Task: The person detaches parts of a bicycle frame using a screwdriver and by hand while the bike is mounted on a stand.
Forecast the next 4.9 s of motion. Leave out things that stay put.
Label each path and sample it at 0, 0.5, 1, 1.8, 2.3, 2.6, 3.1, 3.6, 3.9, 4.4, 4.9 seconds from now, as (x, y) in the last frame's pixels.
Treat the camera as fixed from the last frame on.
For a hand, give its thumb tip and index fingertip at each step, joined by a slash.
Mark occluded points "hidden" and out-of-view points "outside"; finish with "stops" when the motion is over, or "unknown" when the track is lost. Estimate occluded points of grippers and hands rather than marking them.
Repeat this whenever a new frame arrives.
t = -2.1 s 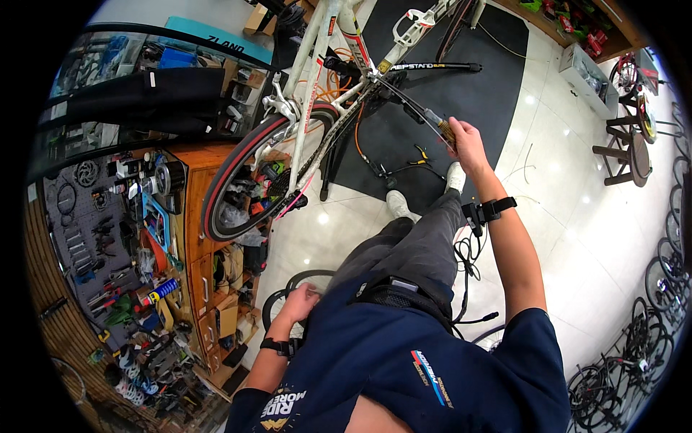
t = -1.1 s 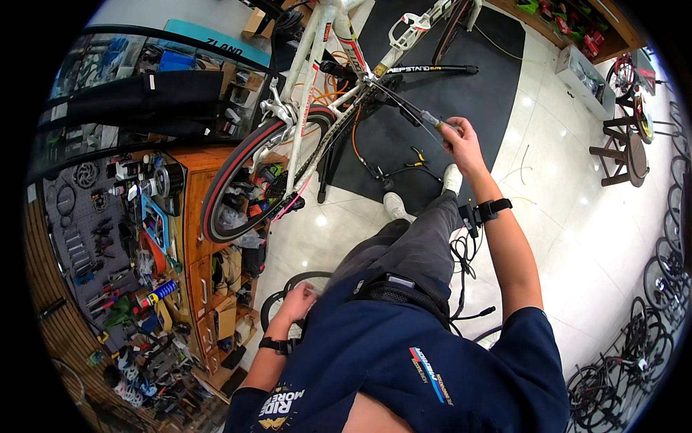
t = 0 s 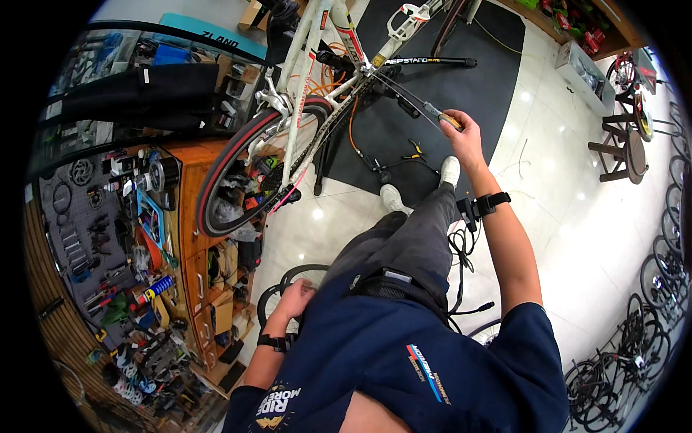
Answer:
left hand: (313, 291)/(309, 284) (307, 297)/(305, 289) (306, 291)/(303, 284) (311, 289)/(307, 282) (312, 288)/(308, 279) (316, 287)/(312, 280) (319, 288)/(316, 282) (317, 280)/(315, 273) (317, 277)/(316, 272) (322, 277)/(319, 272) (341, 284)/(339, 280)
right hand: (442, 122)/(444, 115) (439, 122)/(441, 114) (438, 123)/(442, 114) (441, 119)/(448, 110) (442, 118)/(446, 115) (445, 114)/(442, 124) (444, 116)/(442, 127) (452, 112)/(445, 123) stops

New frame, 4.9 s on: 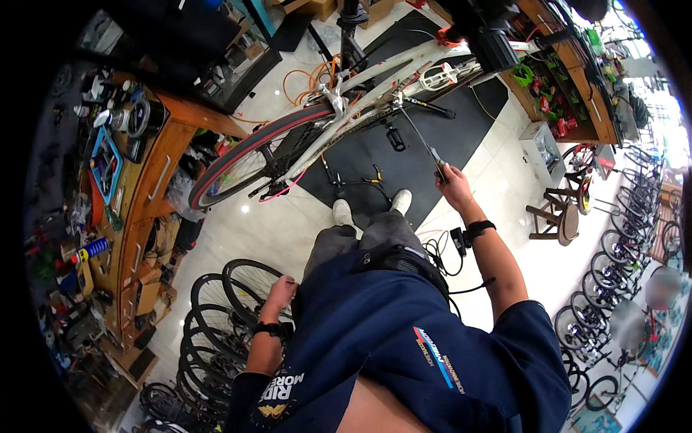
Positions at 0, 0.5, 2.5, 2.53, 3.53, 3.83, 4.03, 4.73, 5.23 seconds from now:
yellow and gray screwdriver: (436, 159) (439, 160) (496, 180) (484, 188) (394, 147) (394, 140) (384, 147) (351, 175) (419, 132)
black bicycle pedal and crank: (396, 140) (396, 140) hidden hidden (394, 139) (394, 136) (391, 142) (380, 155) (434, 124)
left hand: (295, 285)/(293, 280) (303, 291)/(299, 289) (501, 191)/(501, 173) (489, 198)/(487, 184) (406, 145)/(391, 148) (403, 140)/(394, 146) (392, 148)/(386, 152) (370, 170)/(367, 170) (431, 132)/(430, 135)
right hand: (446, 163)/(440, 165) (449, 164)/(443, 167) (574, 114)/(564, 95) (575, 91)/(569, 76) (600, 75)/(600, 84) (602, 79)/(603, 88) stops

